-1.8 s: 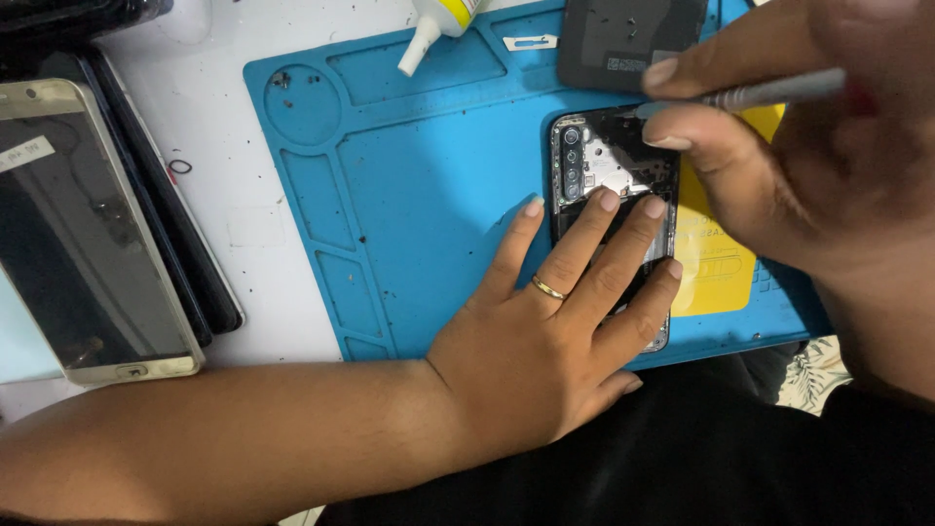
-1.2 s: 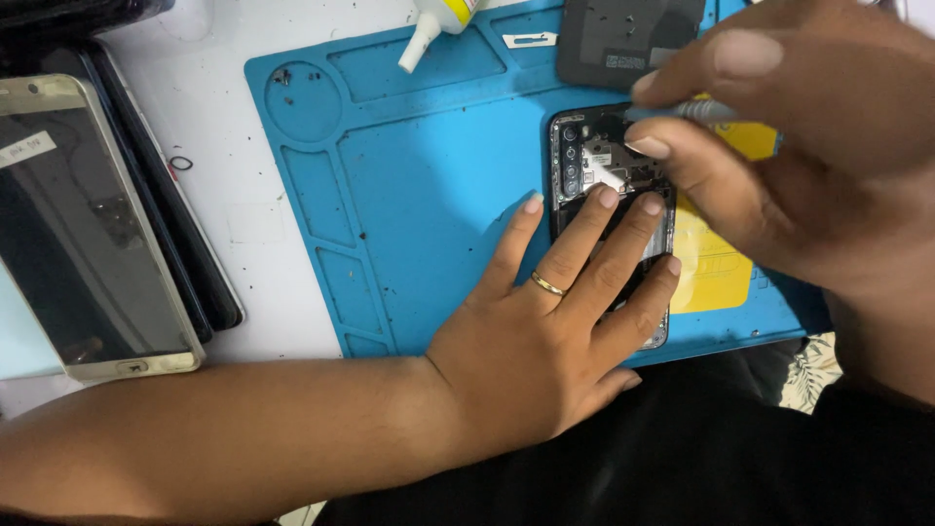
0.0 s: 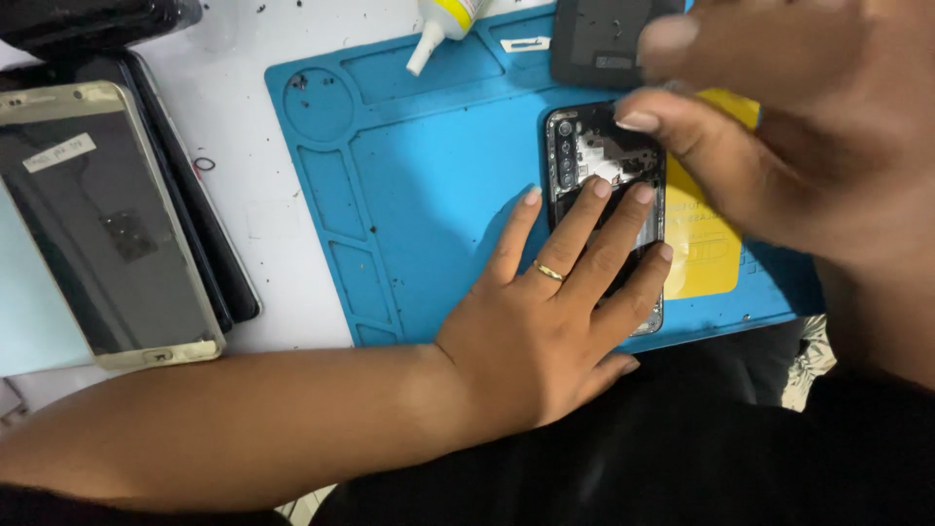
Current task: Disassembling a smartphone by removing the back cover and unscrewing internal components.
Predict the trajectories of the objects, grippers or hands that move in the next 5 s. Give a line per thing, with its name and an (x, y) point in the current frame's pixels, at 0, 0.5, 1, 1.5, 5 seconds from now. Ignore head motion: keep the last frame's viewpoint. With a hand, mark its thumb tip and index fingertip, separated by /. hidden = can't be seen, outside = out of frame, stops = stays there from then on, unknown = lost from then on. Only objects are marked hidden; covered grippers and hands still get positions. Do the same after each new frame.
precision screwdriver with red cap: (665, 88) (634, 109) (647, 104) (677, 79) hidden
right hand: (626, 107)/(652, 51) (653, 118)/(664, 71) (682, 101)/(676, 58) (681, 94)/(646, 19) (716, 49)/(642, 59)

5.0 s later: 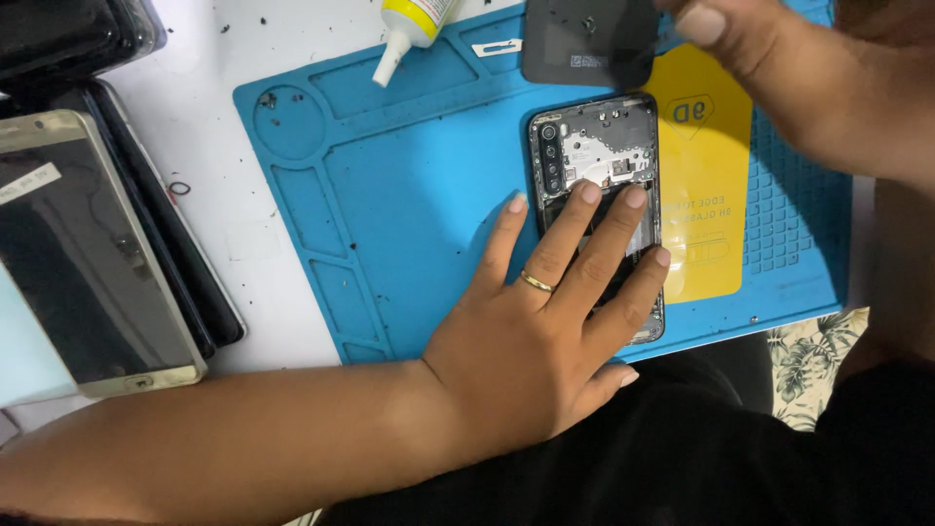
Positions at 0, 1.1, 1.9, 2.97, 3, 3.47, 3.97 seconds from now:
precision screwdriver with red cap: hidden (738, 71) (674, 106) (670, 111) (667, 109) (696, 94) (748, 79)
right hand: (703, 33)/(630, 49) (689, 157)/(678, 110) (716, 138)/(689, 151) (691, 168)/(671, 194) (692, 157)/(682, 174) (694, 103)/(646, 117) (754, 132)/(721, 114)

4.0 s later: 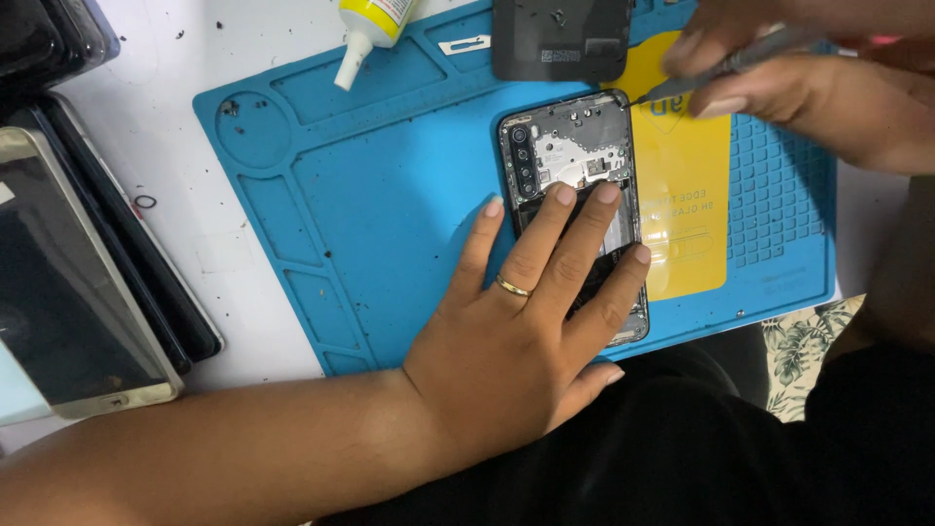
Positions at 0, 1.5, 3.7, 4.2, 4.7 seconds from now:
precision screwdriver with red cap: (730, 67) (738, 78) hidden (686, 155) (643, 141)
opened smartphone with exposed internals: (574, 219) (561, 215) stops
left hand: (609, 379)/(644, 257) (612, 376)/(635, 250) (612, 368)/(625, 246) stops
right hand: (738, 121)/(704, 104) (697, 130)/(647, 144) unknown

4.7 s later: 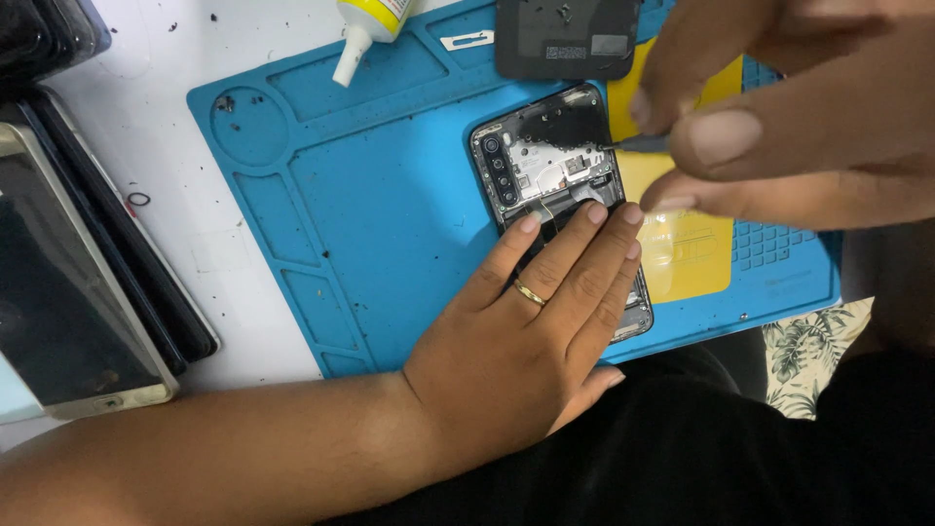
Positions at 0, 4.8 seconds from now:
precision screwdriver with red cap: (654, 143) (764, 36)
left hand: (617, 374)/(636, 251) (633, 370)/(624, 270)
right hand: (690, 242)/(674, 145) (695, 172)/(697, 136)

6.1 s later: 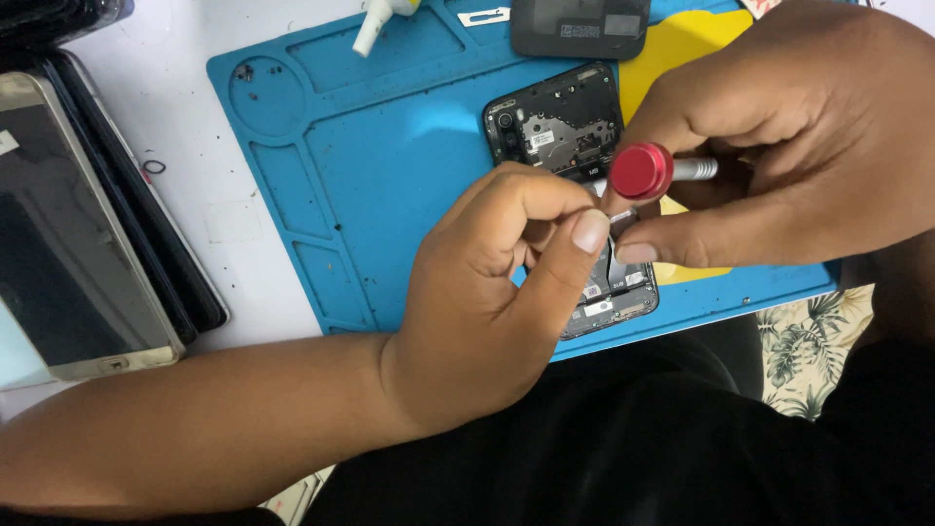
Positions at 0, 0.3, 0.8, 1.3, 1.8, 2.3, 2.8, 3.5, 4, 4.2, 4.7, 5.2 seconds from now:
precision screwdriver with red cap: (684, 169) (692, 189) (682, 210) (688, 198) (680, 210) (715, 103) (694, 60) (690, 90) (677, 70) (671, 79) (749, 9) (675, 48)
small silver metal block: (600, 190) (607, 197) (601, 239) (605, 228) (601, 237) (633, 148) (611, 111) (598, 151) (587, 124) (583, 137) (635, 31) (612, 98)
left hand: (589, 221)/(594, 230) (595, 230)/(602, 229) (576, 220)/(590, 218) (591, 219)/(604, 206) (578, 220)/(593, 209) (497, 91)/(489, 134) (436, 49)/(430, 1) (581, 148)/(562, 163) (572, 130)/(561, 125) (571, 132)/(557, 139) (469, 72)/(469, 71) (463, 77)/(454, 15)
right hand: (636, 252)/(615, 199) (635, 261)/(617, 219) (624, 261)/(623, 231) (638, 254)/(628, 217) (638, 252)/(620, 225) (641, 186)/(653, 127) (651, 151)/(639, 69) (631, 164)/(624, 117) (618, 147)/(603, 95) (610, 156)/(597, 108) (665, 63)/(689, 49) (650, 123)/(643, 80)

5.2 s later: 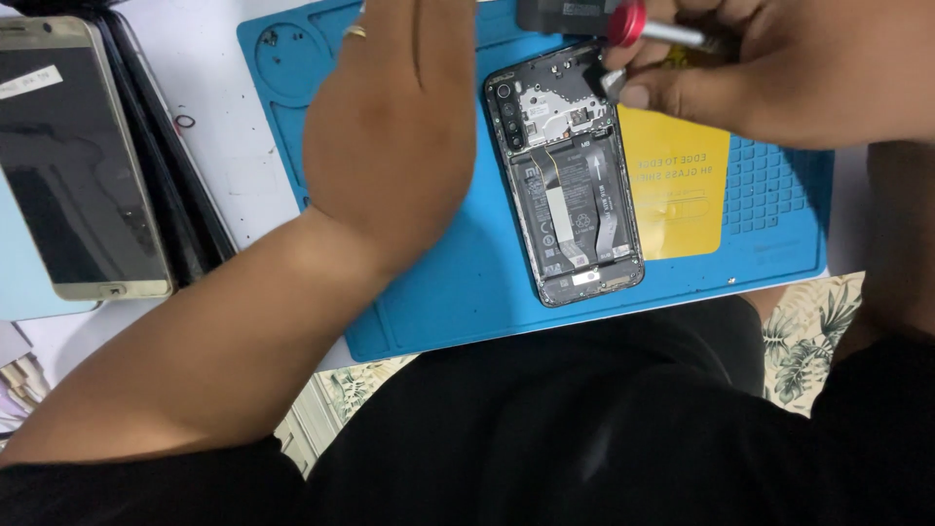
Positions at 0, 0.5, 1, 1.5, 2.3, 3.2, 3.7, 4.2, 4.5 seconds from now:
precision screwdriver with red cap: (672, 34) (652, 68) (685, 5) (684, 23) (681, 58) (603, 56) (622, 64) (646, 74) (664, 81)
opened smartphone with exposed internals: (564, 175) (566, 164) (567, 166) (565, 165) (563, 160) (559, 158) (554, 155) (536, 146) (536, 146)
small silver metal block: (612, 80) (610, 98) (639, 31) outside (624, 92) (554, 82) (564, 93) (575, 106) (585, 117)
left hand: (470, 50)/outside (595, 257)/(614, 259) (594, 220)/(578, 257) (587, 214)/(573, 256) (582, 216)/(571, 254) (585, 212)/(576, 250) (593, 216)/(578, 250) (604, 225)/(582, 215) (564, 131)/(620, 110)
right hand: (646, 105)/(643, 65) (622, 115)/(624, 67) (652, 71)/(672, 12) (657, 18)/(685, 25) (645, 130)/(636, 81) (563, 101)/(579, 43) outside unknown

